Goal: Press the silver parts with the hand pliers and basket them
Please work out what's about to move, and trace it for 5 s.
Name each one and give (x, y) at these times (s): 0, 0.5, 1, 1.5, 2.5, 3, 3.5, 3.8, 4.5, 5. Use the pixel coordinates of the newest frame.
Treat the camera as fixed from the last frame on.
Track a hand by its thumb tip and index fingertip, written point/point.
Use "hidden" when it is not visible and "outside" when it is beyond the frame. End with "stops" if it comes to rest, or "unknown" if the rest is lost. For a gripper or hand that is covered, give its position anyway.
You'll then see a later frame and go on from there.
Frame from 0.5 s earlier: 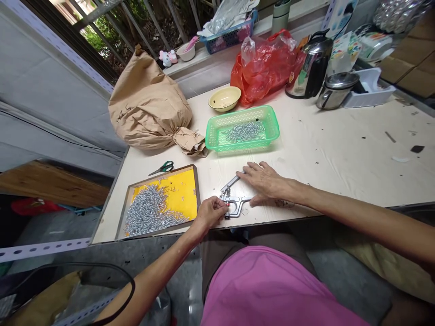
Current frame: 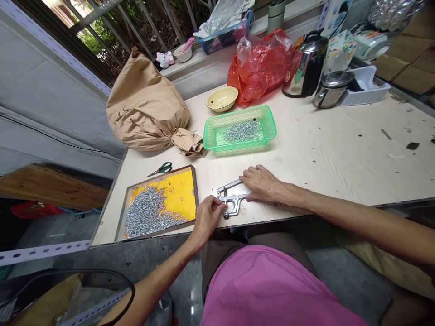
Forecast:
silver hand pliers: (235, 195) (245, 188) (247, 184) (234, 189) (230, 199) (232, 195) (234, 193) (233, 191) (234, 190) (242, 184)
small silver part: hidden hidden hidden hidden hidden (160, 188) (223, 200) (225, 201) (225, 201) hidden
left hand: (227, 204)/(223, 205) (247, 197)/(246, 182) (247, 189)/(247, 184) (257, 206)/(263, 197) (159, 194)/(162, 197) (164, 190)/(166, 190) (228, 198)/(224, 203) (230, 200)/(223, 205) (228, 199)/(222, 207) (244, 192)/(244, 174)
right hand: (247, 198)/(245, 184) (255, 197)/(251, 184) (252, 188)/(252, 182) (243, 170)/(243, 171) (228, 144)/(225, 136) (246, 197)/(246, 196) (249, 196)/(251, 197) (250, 195)/(251, 197) (246, 194)/(238, 175) (252, 194)/(248, 177)

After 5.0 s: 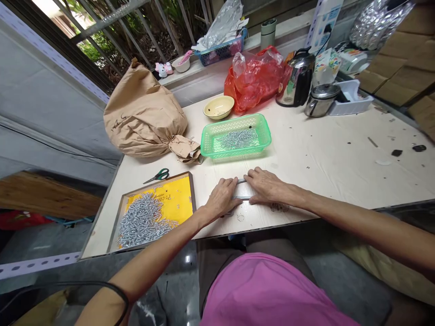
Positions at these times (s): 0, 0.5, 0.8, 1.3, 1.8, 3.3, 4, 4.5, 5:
silver hand pliers: (240, 191) (243, 188) (229, 195) (225, 203) (223, 201) (233, 197) (240, 196) (244, 188) (231, 195)
left hand: (242, 199)/(242, 181) (243, 192)/(242, 189) (251, 208)/(256, 201) (238, 229)/(242, 223) (158, 208)/(160, 214) (227, 206)/(221, 213) (242, 203)/(242, 185) (246, 191)/(243, 194) (256, 213)/(259, 204)
right hand: (251, 201)/(246, 184) (249, 190)/(249, 186) (249, 181)/(248, 179) (222, 206)/(225, 207) (218, 150)/(214, 149) (244, 203)/(237, 179) (249, 202)/(241, 182) (244, 193)/(249, 191) (248, 171)/(250, 172)

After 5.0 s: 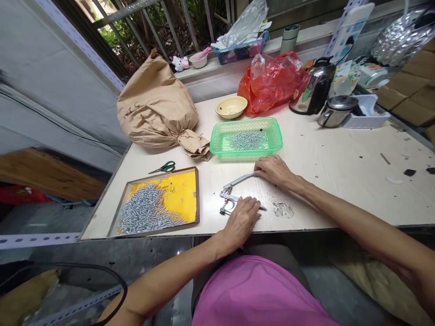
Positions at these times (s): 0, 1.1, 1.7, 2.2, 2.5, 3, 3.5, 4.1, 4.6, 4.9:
silver hand pliers: (236, 195) (233, 204) (235, 200) (235, 198) (236, 200) (236, 197) (246, 191) (234, 196) (231, 205) (229, 207)
small silver part: hidden hidden (223, 202) (225, 206) (226, 208) hidden hidden hidden hidden (212, 189)
left hand: (259, 216)/(264, 207) (161, 197)/(163, 199) (226, 203)/(221, 207) (229, 206)/(221, 210) (231, 209)/(223, 212) (236, 205)/(232, 195) (249, 198)/(246, 191) (260, 218)/(263, 205) (257, 245)/(259, 233) (179, 214)/(182, 213)
right hand: (254, 173)/(256, 174) (242, 178)/(239, 176) (248, 183)/(248, 179) (244, 207)/(240, 175) (247, 212)/(241, 178) (247, 202)/(240, 181) (253, 196)/(255, 193) (255, 183)/(256, 182) (226, 206)/(228, 208) (215, 189)/(215, 191)

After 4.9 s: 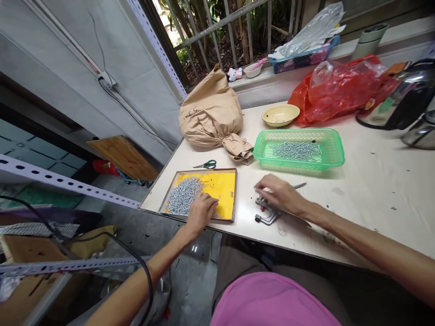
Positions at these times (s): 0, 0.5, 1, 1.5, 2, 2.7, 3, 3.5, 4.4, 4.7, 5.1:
silver hand pliers: (272, 210) (272, 210) (275, 204) (277, 204) (276, 205) (294, 203) (294, 202) (276, 200) (272, 209) (272, 209) (279, 205)
small silver part: hidden hidden (261, 205) (263, 208) (263, 211) hidden hidden hidden (285, 141) hidden hidden
left hand: (219, 204)/(220, 204) (214, 208)/(214, 210) (262, 205)/(260, 211) (268, 210)/(257, 216) (271, 211)/(255, 216) (290, 211)/(294, 199) (291, 205)/(289, 204) (306, 232)/(311, 223) (218, 211)/(217, 215) (217, 207)/(217, 211) (262, 207)/(261, 211)
right hand: (260, 189)/(258, 190) (289, 180)/(283, 172) (296, 214)/(292, 217) (295, 215)/(293, 216) (289, 214)/(287, 190) (300, 212)/(302, 204) (297, 205)/(300, 206) (300, 186)/(303, 188) (284, 147)/(282, 139) (281, 201)/(277, 194) (295, 212)/(295, 216)

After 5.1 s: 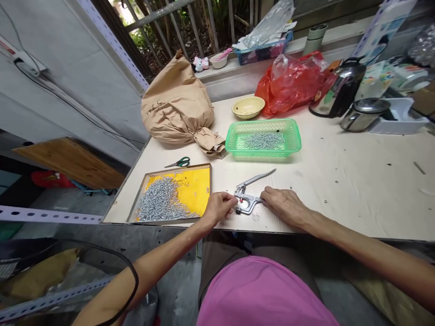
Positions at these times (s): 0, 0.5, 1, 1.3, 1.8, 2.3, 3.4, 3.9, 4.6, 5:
silver hand pliers: (251, 197) (252, 195) (252, 197) (252, 197) (254, 195) (262, 196) (249, 204) stops
small silver part: (237, 199) (241, 202) (242, 206) (242, 206) hidden hidden hidden (255, 152) (269, 137) hidden
left hand: (236, 201)/(236, 205) (242, 203)/(241, 208) (244, 207)/(238, 213) (246, 207)/(239, 213) (254, 208)/(250, 201) (265, 204)/(258, 196) (275, 234)/(280, 229) (178, 216)/(177, 198) (197, 187)/(195, 175) (193, 179)/(194, 179)
right hand: (265, 200)/(265, 203) (267, 200)/(266, 202) (262, 203)/(260, 179) (262, 203)/(260, 179) (265, 201)/(264, 189) (267, 198)/(266, 195) (239, 207)/(242, 210) (256, 157)/(255, 155) (271, 140)/(269, 137) (266, 154)/(263, 151)

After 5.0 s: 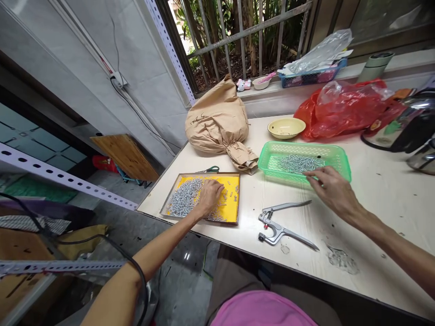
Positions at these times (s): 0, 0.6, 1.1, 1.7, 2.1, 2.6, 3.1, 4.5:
silver hand pliers: (277, 226) (277, 226) (277, 226) (277, 226) (281, 222) (280, 222) (282, 222) (291, 223)
small silver part: hidden hidden hidden hidden (244, 194) (268, 223) (271, 229) hidden
left hand: (223, 188)/(223, 187) (235, 188)/(233, 192) (229, 190)/(227, 193) (233, 190)/(233, 193) (244, 197)/(244, 198) (273, 224)/(265, 229) (278, 233)/(265, 235) (290, 234)/(294, 214)
right hand: (309, 178)/(304, 174) (303, 213)/(294, 210) (289, 234)/(280, 231) (291, 236)/(283, 234) (302, 235)/(295, 234) (303, 235)/(297, 234) (308, 235)/(303, 237) (301, 239)/(297, 213)

